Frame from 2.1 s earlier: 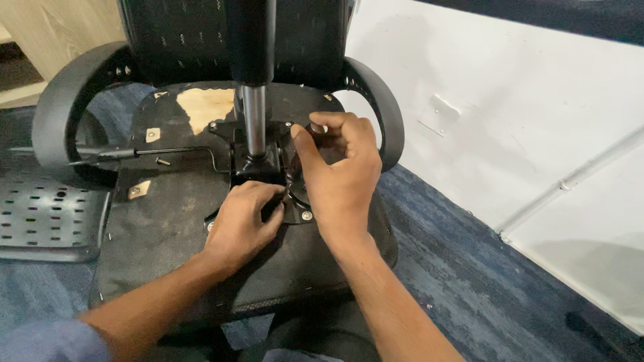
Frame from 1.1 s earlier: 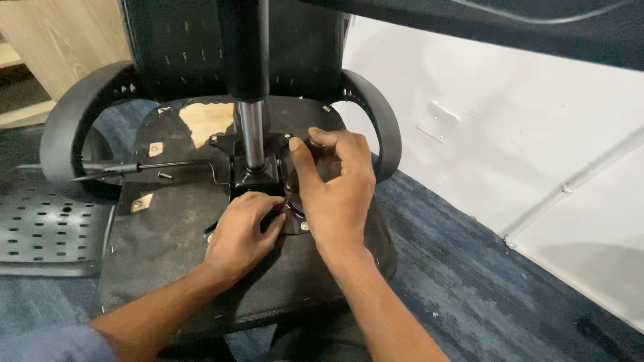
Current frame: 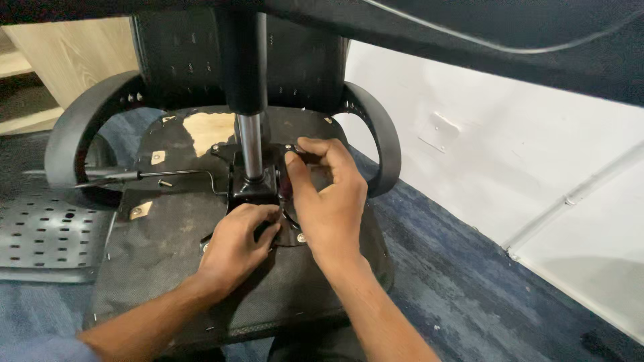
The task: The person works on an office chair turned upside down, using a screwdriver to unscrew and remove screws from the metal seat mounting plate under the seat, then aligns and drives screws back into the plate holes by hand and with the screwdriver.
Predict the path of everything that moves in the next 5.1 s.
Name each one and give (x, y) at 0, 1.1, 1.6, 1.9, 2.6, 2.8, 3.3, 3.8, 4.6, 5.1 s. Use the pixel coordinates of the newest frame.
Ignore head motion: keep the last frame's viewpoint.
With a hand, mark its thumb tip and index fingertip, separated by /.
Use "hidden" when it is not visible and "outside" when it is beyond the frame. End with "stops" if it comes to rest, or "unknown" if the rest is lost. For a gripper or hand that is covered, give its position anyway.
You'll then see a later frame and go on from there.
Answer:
right hand: (292, 157)/(300, 145) (306, 154)/(319, 151) (313, 150)/(312, 140) (304, 151)/(313, 153) (304, 154)/(312, 152) (310, 154)/(314, 141) (306, 158)/(312, 142) (301, 152)/(310, 144) (310, 150)/(313, 141) (312, 151)/(312, 142)

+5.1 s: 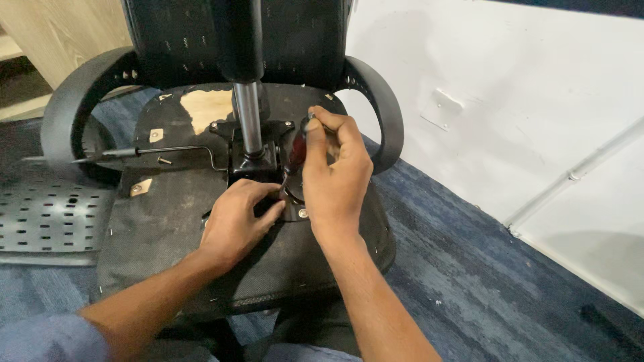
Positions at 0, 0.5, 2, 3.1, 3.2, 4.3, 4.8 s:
red and black handled screwdriver: (297, 154) (289, 159) (295, 156) (296, 153) (292, 153) (283, 157) (278, 157)
left hand: (280, 207)/(279, 190) (279, 205)/(279, 189) (278, 204)/(277, 190) (277, 205)/(278, 188) (277, 203)/(278, 187) (282, 194)/(282, 172) (289, 171)/(278, 149)
right hand: (313, 121)/(313, 112) (295, 130)/(308, 122) (308, 114)/(309, 103) (294, 112)/(309, 120) (299, 107)/(306, 117) (281, 120)/(289, 116) (277, 114)/(282, 104)

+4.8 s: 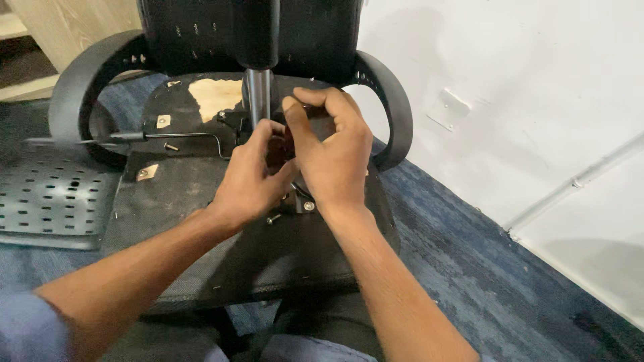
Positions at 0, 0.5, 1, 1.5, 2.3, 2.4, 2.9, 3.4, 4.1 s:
red and black handled screwdriver: (289, 147) (290, 140) (292, 143) (295, 138) (293, 140) (294, 142) (301, 136) (319, 146) (316, 152)
left hand: (298, 162)/(288, 140) (295, 147)/(287, 129) (297, 151)/(286, 118) (298, 155)/(296, 131) (294, 160)/(294, 139) (296, 157)/(299, 135) (293, 179)/(293, 161) (309, 194)/(309, 185) (312, 197)/(314, 177)
right hand: (292, 102)/(297, 93) (298, 106)/(298, 88) (297, 116)/(306, 100) (302, 110)/(306, 91) (298, 112)/(302, 92) (296, 108)/(300, 92) (302, 110)/(311, 81) (314, 121)/(319, 92) (303, 115)/(315, 108)

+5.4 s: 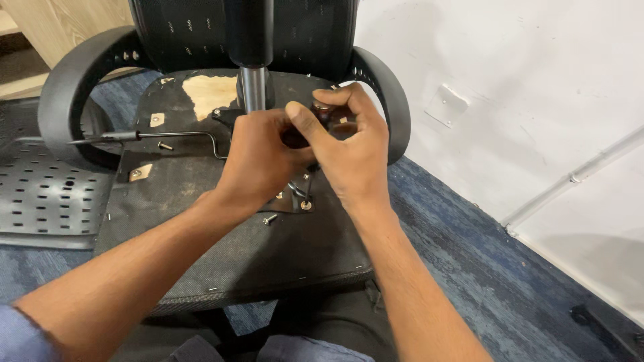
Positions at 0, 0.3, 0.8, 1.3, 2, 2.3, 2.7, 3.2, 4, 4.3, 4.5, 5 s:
left hand: (323, 144)/(315, 134) (320, 154)/(318, 144) (324, 159)/(316, 143) (315, 161)/(318, 140) (319, 163)/(318, 125) (315, 168)/(306, 140) (317, 168)/(314, 131) (317, 171)/(312, 144) (317, 171)/(320, 138) (321, 177)/(317, 135) (322, 169)/(318, 117) (324, 168)/(325, 121)
right hand: (296, 110)/(314, 102) (308, 114)/(314, 106) (306, 109)/(310, 107) (309, 110)/(313, 110) (308, 105)/(314, 101) (299, 110)/(307, 108) (301, 111)/(308, 109) (301, 113)/(308, 110) (313, 103)/(313, 95) (301, 105)/(310, 103) (318, 107)/(310, 104) (315, 116)/(310, 100)

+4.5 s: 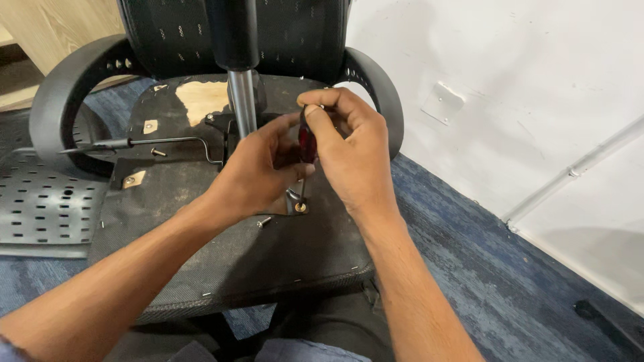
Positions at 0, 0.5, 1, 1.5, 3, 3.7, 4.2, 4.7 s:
left hand: (316, 170)/(312, 119) (317, 169)/(318, 122) (317, 175)/(307, 131) (314, 176)/(302, 137) (315, 173)/(312, 134) (315, 173)/(310, 138) (314, 175)/(307, 131) (317, 173)/(304, 145)
right hand: (309, 109)/(301, 106) (306, 117)/(302, 102) (293, 115)/(300, 109) (290, 115)/(299, 120) (298, 111)/(298, 102) (293, 111)/(297, 108) (296, 114)/(302, 113) (292, 115)/(298, 117)

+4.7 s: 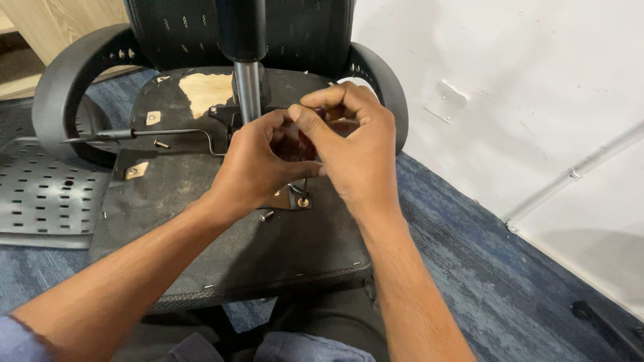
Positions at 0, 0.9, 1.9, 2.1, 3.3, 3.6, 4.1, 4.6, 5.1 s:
left hand: (320, 169)/(308, 141) (319, 170)/(310, 105) (323, 162)/(323, 131) (321, 156)/(318, 123) (324, 166)/(337, 109) (325, 165)/(334, 121) (323, 161)/(314, 131) (321, 162)/(321, 127) (327, 158)/(321, 106)
right hand: (297, 109)/(302, 112) (306, 111)/(313, 104) (305, 114)/(319, 108) (317, 111)/(321, 96) (310, 114)/(319, 114) (305, 111)/(334, 118) (302, 108)/(312, 105) (307, 108)/(308, 107) (319, 105)/(325, 94)

